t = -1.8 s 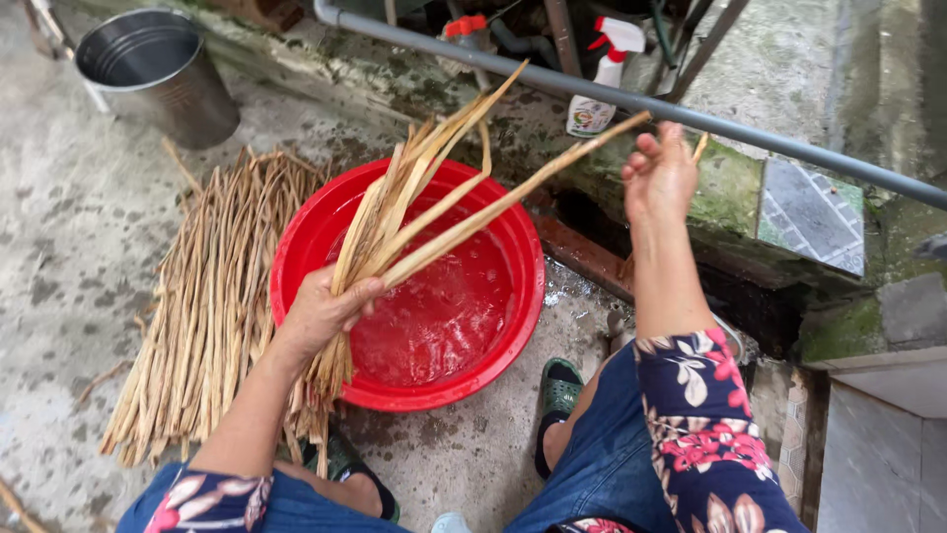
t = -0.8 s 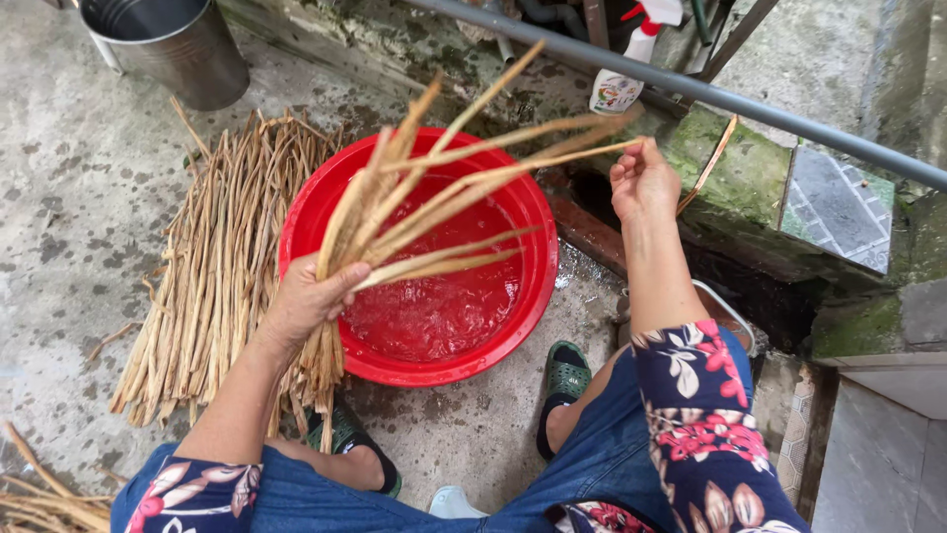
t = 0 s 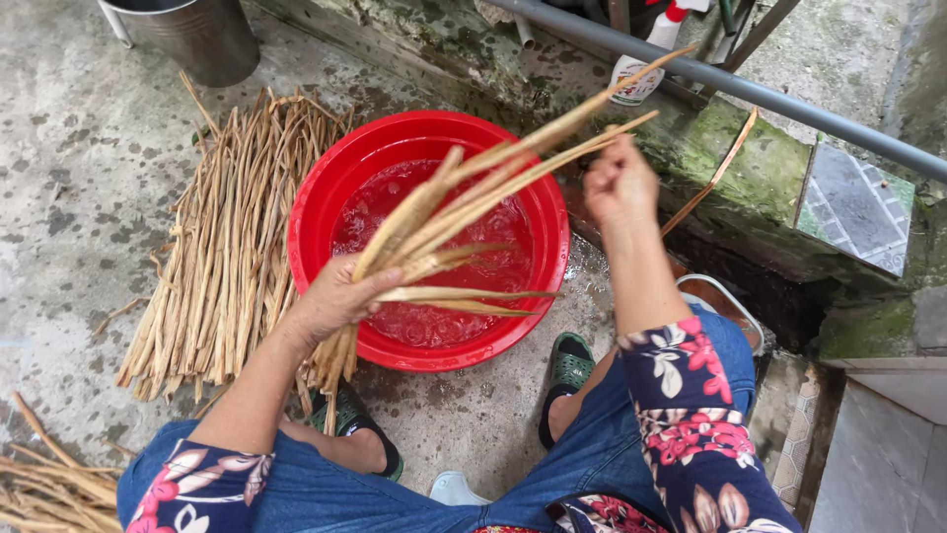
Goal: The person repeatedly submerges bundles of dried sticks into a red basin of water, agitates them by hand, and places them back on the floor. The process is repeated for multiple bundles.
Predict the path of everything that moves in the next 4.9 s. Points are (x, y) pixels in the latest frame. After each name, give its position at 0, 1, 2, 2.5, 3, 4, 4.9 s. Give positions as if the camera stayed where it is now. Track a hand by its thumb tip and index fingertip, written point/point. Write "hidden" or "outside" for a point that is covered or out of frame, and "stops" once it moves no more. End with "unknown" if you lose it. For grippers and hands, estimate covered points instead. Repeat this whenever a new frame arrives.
bundle of dried sticks: (407, 241) (432, 258) (447, 268) (371, 223) (378, 210) (382, 177) (418, 219)
left hand: (397, 270)/(406, 279) (424, 274)/(430, 294) (447, 283)/(450, 283) (384, 207)/(393, 210) (382, 187)/(391, 173) (404, 171)/(406, 153) (432, 256)/(422, 248)
right hand: (625, 129)/(614, 131) (541, 157)/(537, 160) (509, 179)/(508, 187) (476, 216)/(464, 221) (440, 234)/(434, 235) (426, 221)/(436, 175) (434, 261)/(434, 263)

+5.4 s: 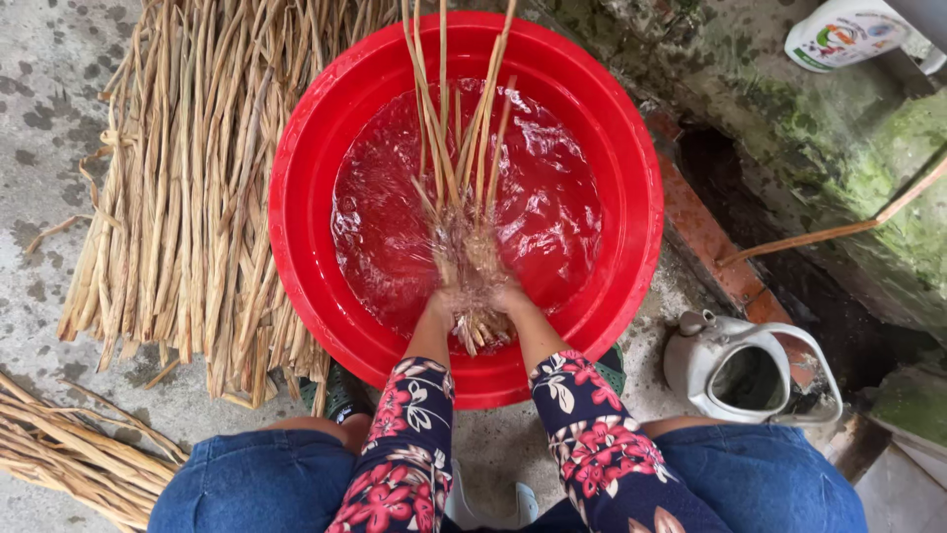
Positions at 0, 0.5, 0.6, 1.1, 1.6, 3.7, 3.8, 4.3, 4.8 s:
bundle of dried sticks: (463, 207) (465, 205) (467, 225) (454, 287) (397, 371) outside outside (95, 530) outside
left hand: (489, 272)/(480, 276) (514, 203)/(525, 200) (512, 187)/(519, 174) (528, 229)/(518, 189) (478, 213)/(479, 190) outside outside (215, 511)/(172, 529) (156, 387)/(125, 367)
right hand: (469, 279)/(469, 279) (517, 237)/(509, 227) (576, 228)/(558, 210) (602, 226)/(562, 213) (587, 338)/(576, 311) (633, 278)/(612, 273) (635, 266)/(615, 263) (629, 291)/(610, 285) (567, 358)/(547, 340)

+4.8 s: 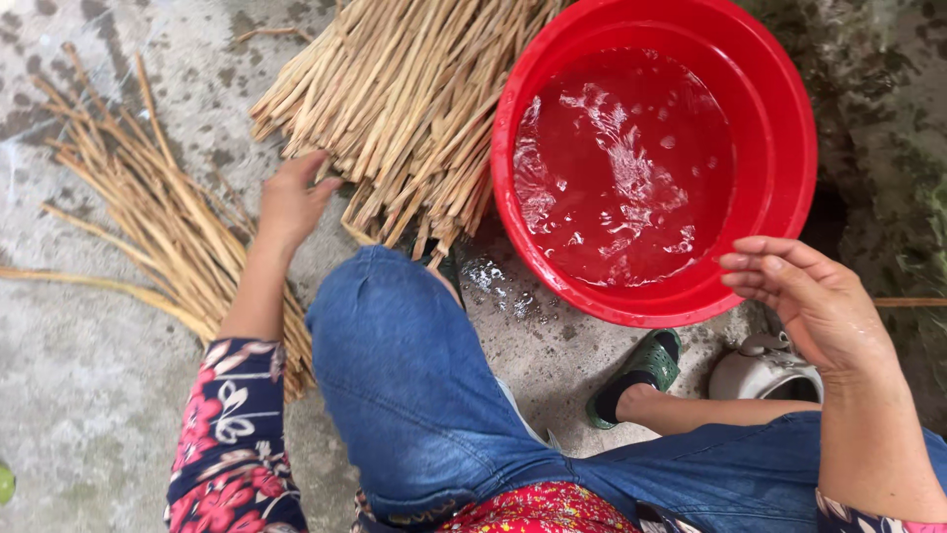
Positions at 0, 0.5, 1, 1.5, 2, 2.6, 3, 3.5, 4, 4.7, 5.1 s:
bundle of dried sticks: hidden hidden (463, 71) (428, 4) (655, 40) (638, 132) (628, 126) (625, 80) (614, 94) (631, 113) (622, 106)
left hand: (337, 183)/(319, 155) (481, 180)/(469, 117) (440, 136)/(423, 101) (407, 103)/(405, 47) (655, 95)/(643, 1) (612, 155)/(565, 135) (600, 201)/(562, 214) (635, 154)/(632, 178) (616, 157)/(612, 178) (635, 160)/(630, 189) (629, 161)/(613, 197)
right hand: (768, 258)/(745, 245) (760, 267)/(734, 255) (765, 266)/(734, 253) (765, 285)/(733, 265) (760, 277)/(736, 266) (671, 197)/(671, 199) (606, 201)/(597, 212) (622, 160)/(645, 159) (603, 177)/(595, 189) (626, 165)/(642, 167) (613, 173)/(612, 175)

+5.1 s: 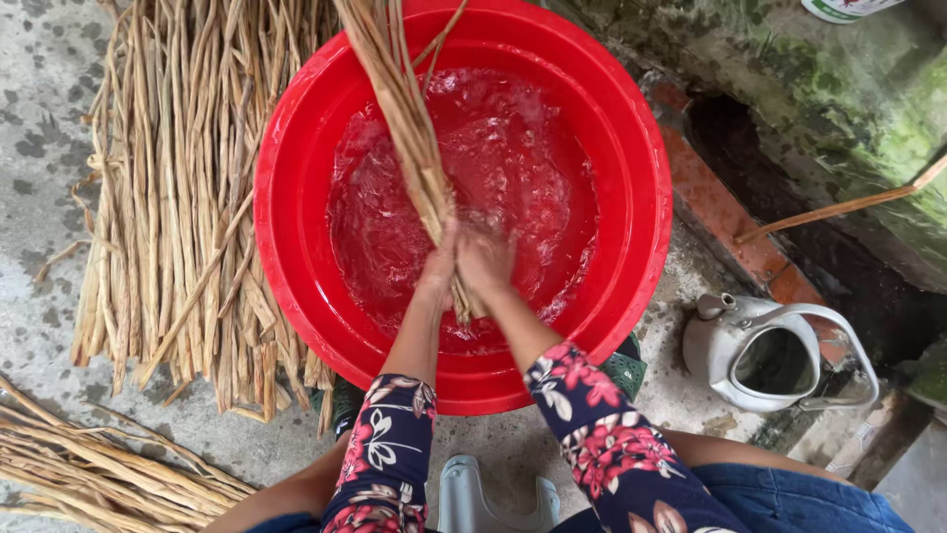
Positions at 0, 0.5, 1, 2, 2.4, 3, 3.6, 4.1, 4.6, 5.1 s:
bundle of dried sticks: (419, 155) (465, 154) (381, 194) (469, 172) (516, 245) (461, 207) (464, 218) (506, 248) (444, 242) (469, 256)
left hand: (454, 214)/(474, 238) (540, 305)/(530, 296) (387, 186)/(441, 179) (493, 211)/(484, 200) (514, 290)/(503, 284) (433, 185)/(473, 182) (463, 185)/(459, 190) (531, 255)/(520, 255) (405, 160)/(437, 152) (420, 170)/(458, 170)
right hand: (455, 222)/(465, 211) (468, 212)/(488, 199) (403, 206)/(429, 167) (469, 145)/(478, 133) (504, 213)/(501, 210) (432, 180)/(465, 159) (507, 156)/(520, 157) (473, 189)/(472, 185) (408, 189)/(436, 152) (434, 193)/(432, 172)

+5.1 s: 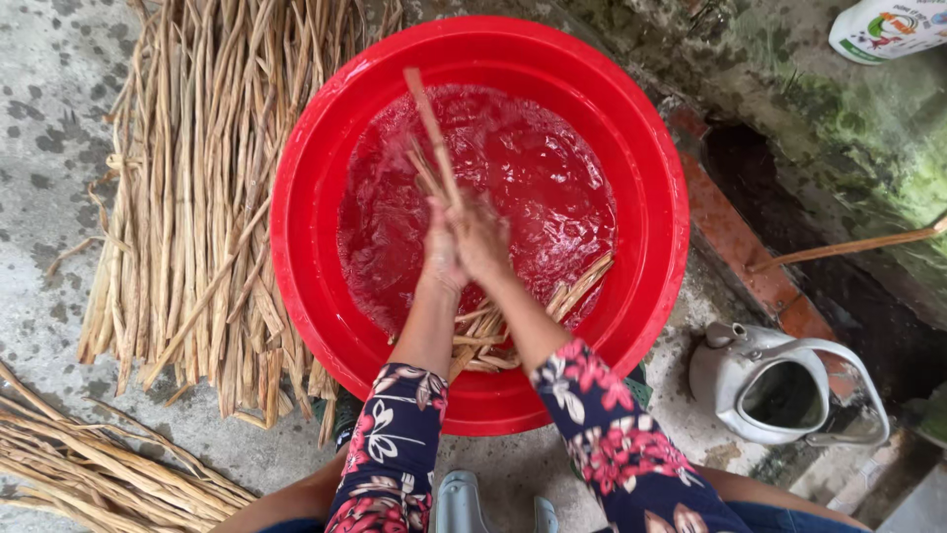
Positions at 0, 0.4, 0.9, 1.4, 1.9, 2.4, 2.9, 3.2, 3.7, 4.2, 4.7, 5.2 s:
bundle of dried sticks: (481, 274) (497, 292) (499, 216) (440, 214) (434, 190) (462, 186) (472, 181) (472, 203) (480, 207) (474, 211) (460, 209) (578, 322)
left hand: (436, 187)/(473, 187) (499, 220)/(509, 232) (512, 155)/(519, 168) (399, 189)/(435, 193) (421, 191)/(453, 186) (436, 194)/(422, 189) (495, 240)/(488, 240) (481, 234)/(458, 218) (488, 245)/(474, 244) (497, 274)/(504, 284) (500, 262)/(510, 264) (534, 429)/(512, 389)
right hand: (449, 210)/(448, 188) (500, 168)/(493, 185) (571, 93)/(519, 93) (471, 194)/(475, 198) (430, 230)/(428, 199) (564, 184)/(561, 191) (493, 219)/(489, 222) (504, 239)/(521, 219) (493, 256)/(502, 236) (486, 281)/(487, 287) (496, 281)/(523, 228) (572, 205)/(568, 213)

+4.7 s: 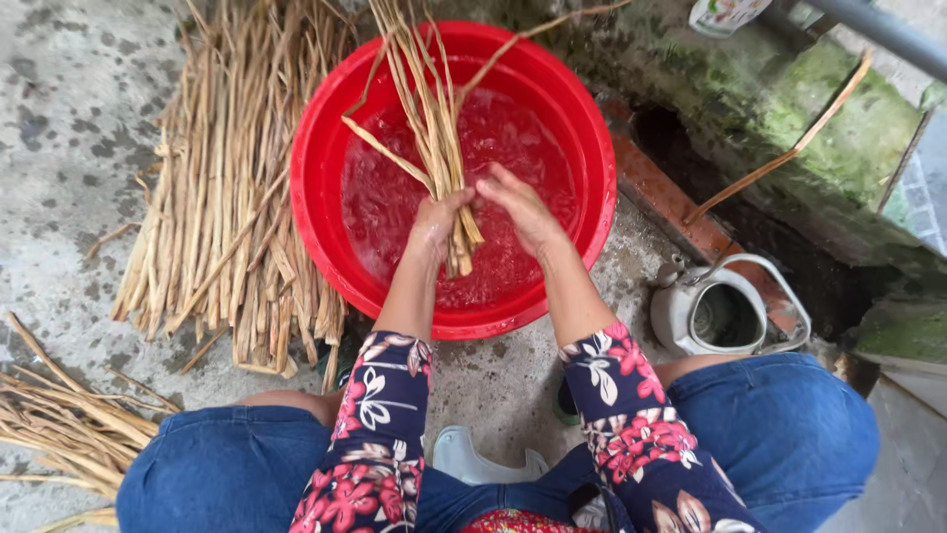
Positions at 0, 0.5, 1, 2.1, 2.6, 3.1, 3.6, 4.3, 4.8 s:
bundle of dried sticks: (436, 141) (528, 203) (442, 138) (501, 236) (447, 167) (512, 256) (396, 170) (409, 165) (426, 174)
left hand: (471, 188)/(480, 195) (501, 285)/(483, 262) (317, 227)/(318, 204) (437, 312)/(418, 288) (430, 229)/(442, 228) (489, 322)/(468, 297) (400, 231)/(411, 213) (441, 197)/(446, 179) (465, 202)/(463, 169)
right hand: (468, 193)/(488, 169) (520, 135)/(518, 143) (689, 56)/(650, 84) (652, 110)/(635, 121) (422, 179)/(419, 175) (587, 129)/(578, 141) (600, 126)/(550, 139) (485, 229)/(469, 206) (462, 228)/(460, 213)

